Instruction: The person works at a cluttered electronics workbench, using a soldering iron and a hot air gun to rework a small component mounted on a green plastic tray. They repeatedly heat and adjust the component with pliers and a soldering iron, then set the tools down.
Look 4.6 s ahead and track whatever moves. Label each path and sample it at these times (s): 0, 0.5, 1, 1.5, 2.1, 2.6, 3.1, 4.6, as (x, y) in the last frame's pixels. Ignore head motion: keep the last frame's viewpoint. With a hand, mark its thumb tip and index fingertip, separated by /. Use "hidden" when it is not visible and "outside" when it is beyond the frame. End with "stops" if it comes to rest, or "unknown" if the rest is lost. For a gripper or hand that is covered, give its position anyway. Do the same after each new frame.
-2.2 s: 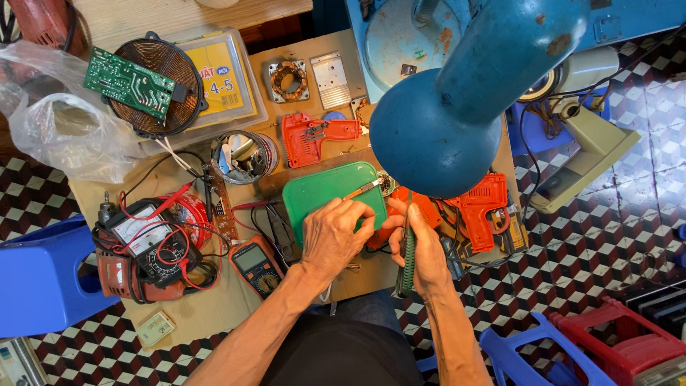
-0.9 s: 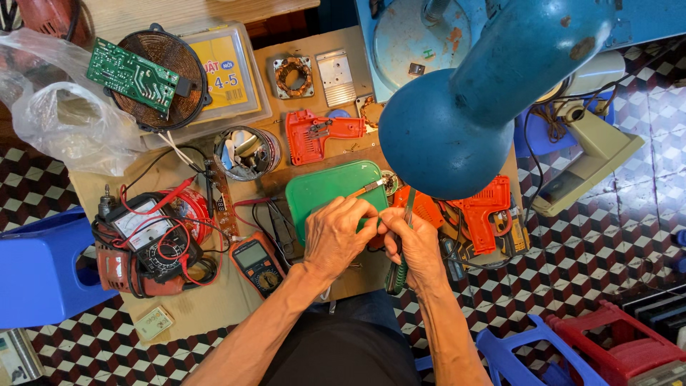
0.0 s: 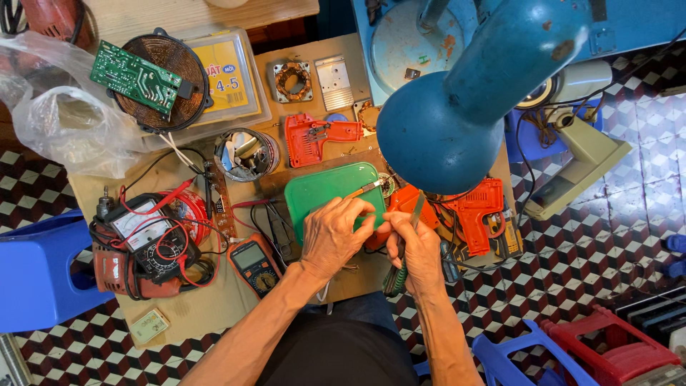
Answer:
green-handled knife: (405, 249) (434, 326) (429, 333) (479, 302) (459, 267) (467, 256) (474, 250) (447, 240)
small transformer with metal prongs and leads: (342, 205) (332, 193) stops
left hand: (372, 217)/(368, 212) (259, 230)/(262, 217) (300, 283)/(308, 277) (348, 295)/(350, 289) (360, 306)/(362, 306) (363, 267)/(362, 266) (377, 241)/(376, 244) (262, 212)/(270, 203)
right hand: (399, 217)/(385, 219) (430, 295)/(423, 280) (420, 328)/(413, 302) (472, 291)/(457, 264) (445, 267)/(435, 254) (462, 253)/(444, 237) (466, 239)/(451, 231) (428, 239)/(419, 233)

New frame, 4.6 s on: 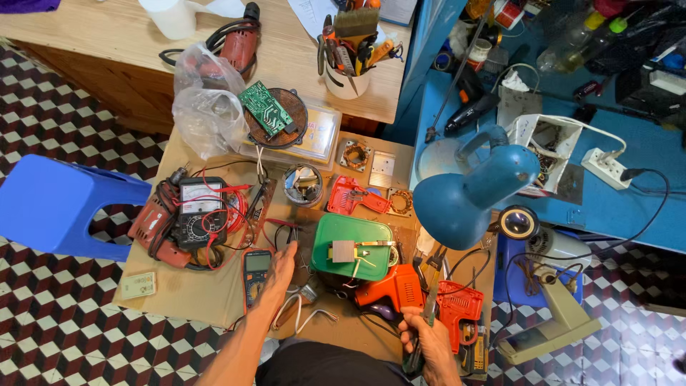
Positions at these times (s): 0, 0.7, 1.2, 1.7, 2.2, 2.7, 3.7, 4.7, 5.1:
green-handled knife: (424, 324) (417, 320) (423, 311) (423, 302) (414, 299) (407, 293) (409, 279) (405, 274) (404, 275)
green plastic lidded box: (352, 248) (347, 240) (363, 236) (366, 237) (372, 231) stops
small transformer with metal prongs and leads: (346, 251) (346, 251) (346, 251) (346, 251) (372, 235) (371, 242) stops
left hand: (294, 241)/(297, 241) (319, 225)/(315, 223) (336, 219)/(335, 218) (332, 215)/(328, 214) (383, 247)/(391, 237) (390, 254)/(388, 251) (396, 246)/(394, 243) stops
right hand: (410, 315)/(404, 311) (409, 304)/(405, 299) (415, 296)/(410, 291) (411, 285)/(406, 282) (407, 283)/(403, 278) (401, 275)/(396, 271) (407, 251)/(402, 252) (407, 243)/(406, 242) (408, 245)/(404, 244)

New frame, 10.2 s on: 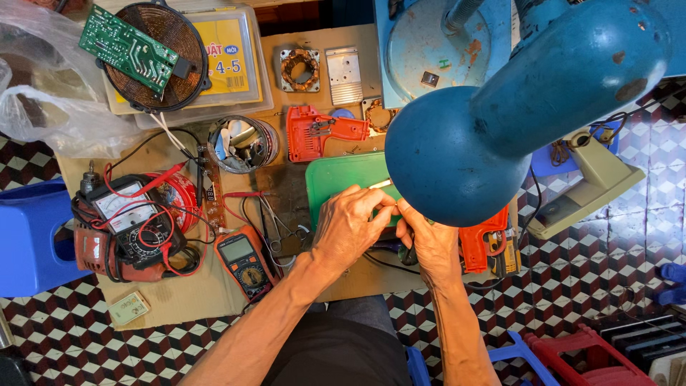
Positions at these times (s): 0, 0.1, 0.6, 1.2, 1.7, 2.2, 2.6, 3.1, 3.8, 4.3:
green-handled knife: (411, 251) (411, 251) (410, 252) (410, 250) (409, 250) (408, 249) (427, 241) (415, 256) (409, 259) (415, 257)
right hand: (401, 200)/(396, 206) (401, 201)/(397, 205) (403, 199)/(402, 197) (410, 198)/(404, 199) (401, 200)/(396, 206) (403, 197)/(400, 199) (438, 211)/(409, 224) (417, 228)/(405, 204) (402, 228)/(392, 201) (409, 225)/(392, 204)

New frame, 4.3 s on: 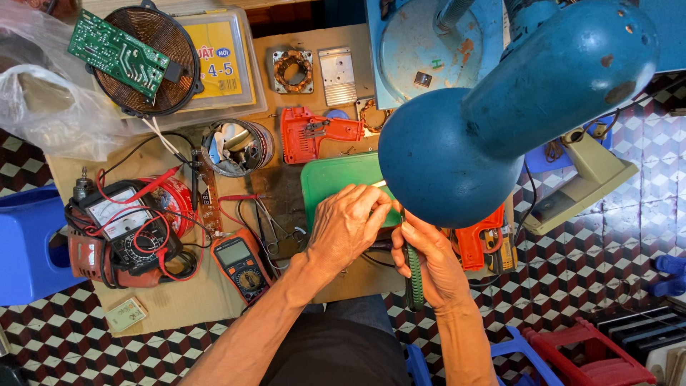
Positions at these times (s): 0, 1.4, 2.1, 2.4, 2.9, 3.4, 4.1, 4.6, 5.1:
green-handled knife: (413, 257) (428, 255) (374, 258) (372, 249) stops
small transformer with metal prongs and leads: (357, 194) (356, 191) (349, 172) (352, 171) (342, 173) stops
small black switch with wires: hidden hidden hidden hidden (375, 231) (383, 234) (409, 221) (408, 217) (407, 204)
left hand: (386, 205)/(380, 205) (386, 204)/(381, 200) (396, 216)/(392, 205) (392, 215)/(391, 194) (310, 298)/(316, 289) (330, 290)/(332, 275) (357, 244)/(346, 219) (360, 251)/(354, 244) (369, 270)/(357, 259)
right hand: (406, 225)/(389, 205) (436, 232)/(423, 220) (381, 256)/(392, 242) (428, 292)/(434, 272) (391, 238)/(389, 228) (378, 246)/(385, 233) (409, 231)/(410, 214) (418, 224)/(411, 210) (420, 214)/(413, 201)

